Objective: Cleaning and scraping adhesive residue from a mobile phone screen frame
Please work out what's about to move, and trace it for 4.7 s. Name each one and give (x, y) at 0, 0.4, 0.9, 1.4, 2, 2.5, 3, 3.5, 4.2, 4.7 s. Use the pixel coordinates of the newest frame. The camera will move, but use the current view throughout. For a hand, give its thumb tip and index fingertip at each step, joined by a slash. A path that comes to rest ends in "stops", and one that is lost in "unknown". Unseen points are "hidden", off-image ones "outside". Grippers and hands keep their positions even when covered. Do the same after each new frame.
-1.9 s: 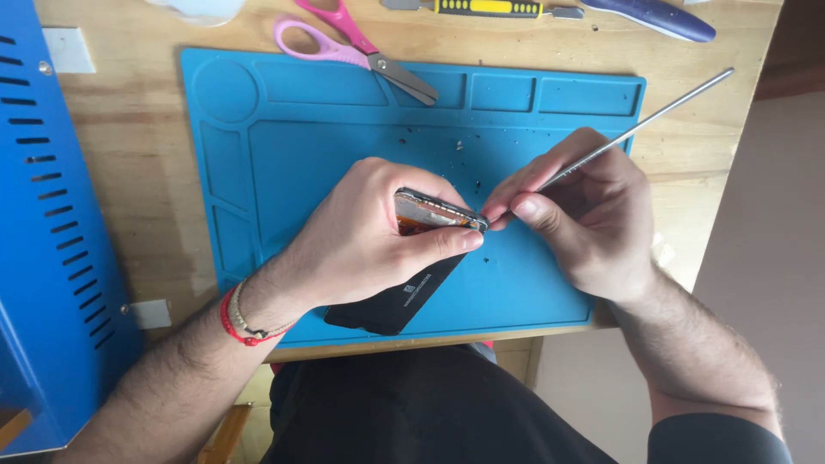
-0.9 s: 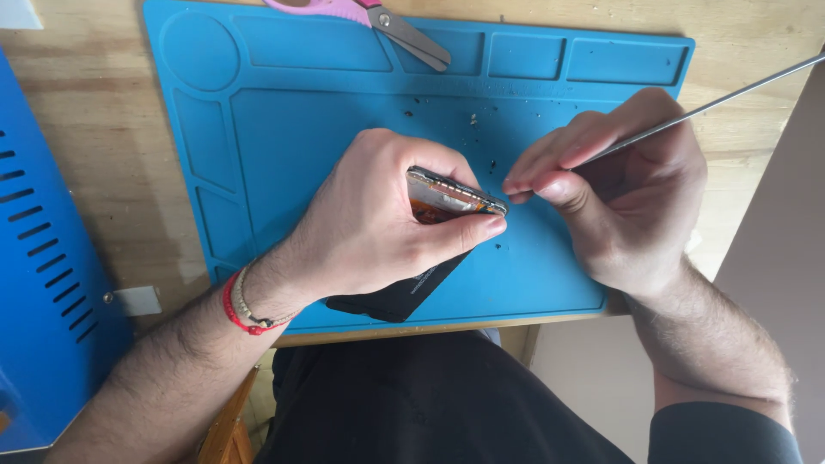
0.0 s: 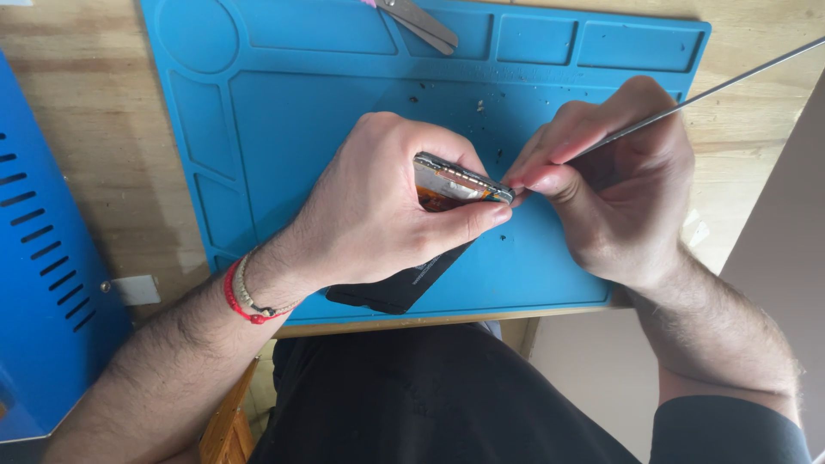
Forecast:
long thin metal scraping tool: (672, 111) (665, 102) (670, 105) (664, 111) (662, 103) (670, 99) (687, 81) (685, 83) (669, 94) (662, 90)
left hand: (512, 212)/(483, 224) (512, 213)/(483, 222) (516, 217)/(477, 230) (508, 211)/(471, 229) (507, 216)/(468, 231) (509, 214)/(470, 231) (512, 216)/(479, 232) (523, 211)/(482, 227) (509, 212)/(472, 230) (502, 205)/(454, 225)
right hand: (535, 173)/(573, 149) (537, 172)/(575, 148) (530, 182)/(566, 158) (530, 173)/(570, 150) (529, 175)/(567, 150) (534, 172)/(571, 148) (535, 176)/(569, 153) (551, 171)/(571, 149) (537, 169)/(560, 153) (524, 165)/(553, 148)

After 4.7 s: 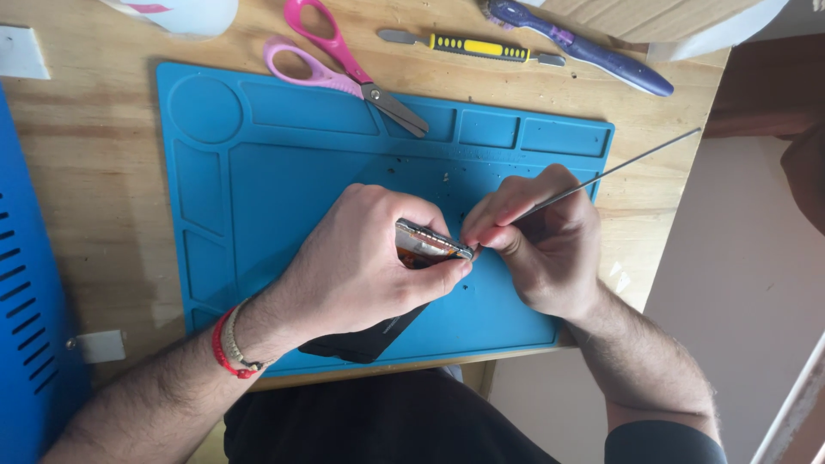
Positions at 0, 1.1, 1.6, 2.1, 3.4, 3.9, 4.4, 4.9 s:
long thin metal scraping tool: (586, 184) (592, 186) (600, 186) (602, 195) (599, 198) (601, 204) (598, 196) (592, 193)

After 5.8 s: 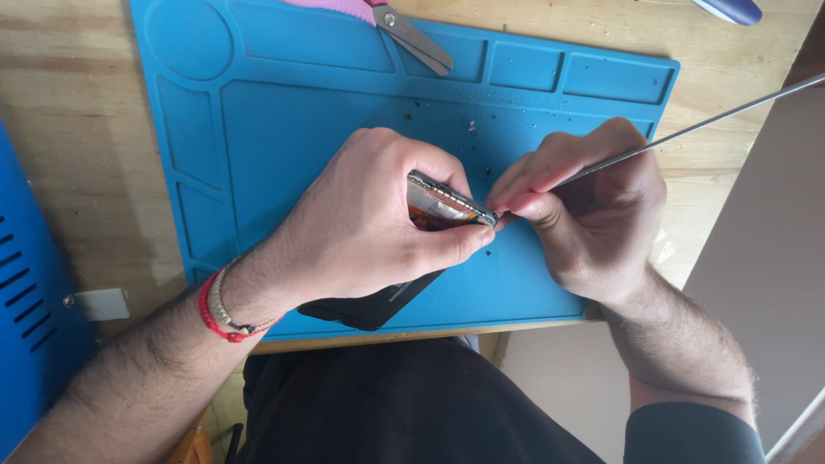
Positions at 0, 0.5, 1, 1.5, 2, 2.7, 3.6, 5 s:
mobile phone frame with exposed interior: (441, 209) (442, 207) (444, 208) (446, 211) (446, 211) (445, 208) (450, 224) (452, 225)
long thin metal scraping tool: (663, 142) (662, 134) (664, 127) (665, 127) (657, 126) (664, 125) (650, 130) (656, 145)
right hand: (523, 199)/(553, 183) (521, 194)/(551, 178) (516, 197)/(549, 182) (519, 198)/(549, 182) (524, 200)/(547, 182) (524, 201)/(552, 184) (508, 205)/(539, 185) (504, 209)/(519, 200)

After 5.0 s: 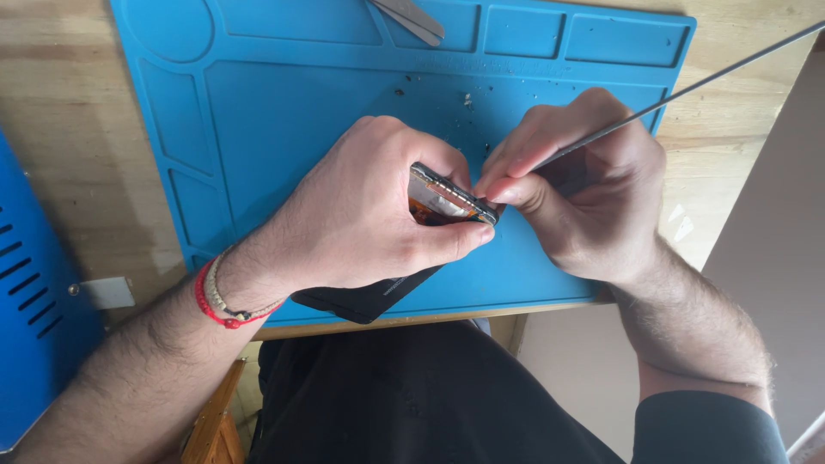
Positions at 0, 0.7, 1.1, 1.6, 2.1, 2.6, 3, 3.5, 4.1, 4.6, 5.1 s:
mobile phone frame with exposed interior: (443, 204) (444, 205) (442, 203) (445, 206) (445, 205) (444, 203) (447, 204) (449, 207) (446, 204) (447, 208) (452, 218)
long thin metal scraping tool: (657, 106) (647, 99) (653, 103) (654, 108) (656, 106) (640, 109) (643, 112) (644, 111) (655, 112) (662, 123) (656, 139)
left hand: (491, 224)/(463, 242) (493, 226)/(455, 242) (493, 222)/(451, 242) (489, 227)/(463, 240) (490, 228)/(456, 244) (497, 228)/(452, 243) (500, 230)/(460, 243) (500, 232)/(463, 244) (500, 230)/(461, 243) (496, 229)/(454, 246) (489, 242)/(467, 249)
right hand: (496, 184)/(512, 174) (500, 186)/(519, 165) (501, 188)/(517, 174) (493, 184)/(502, 178) (497, 185)/(506, 175) (508, 191)/(518, 179) (512, 190)/(524, 179) (506, 188)/(526, 172) (509, 192)/(522, 182) (504, 192)/(517, 189) (506, 194)/(502, 207)

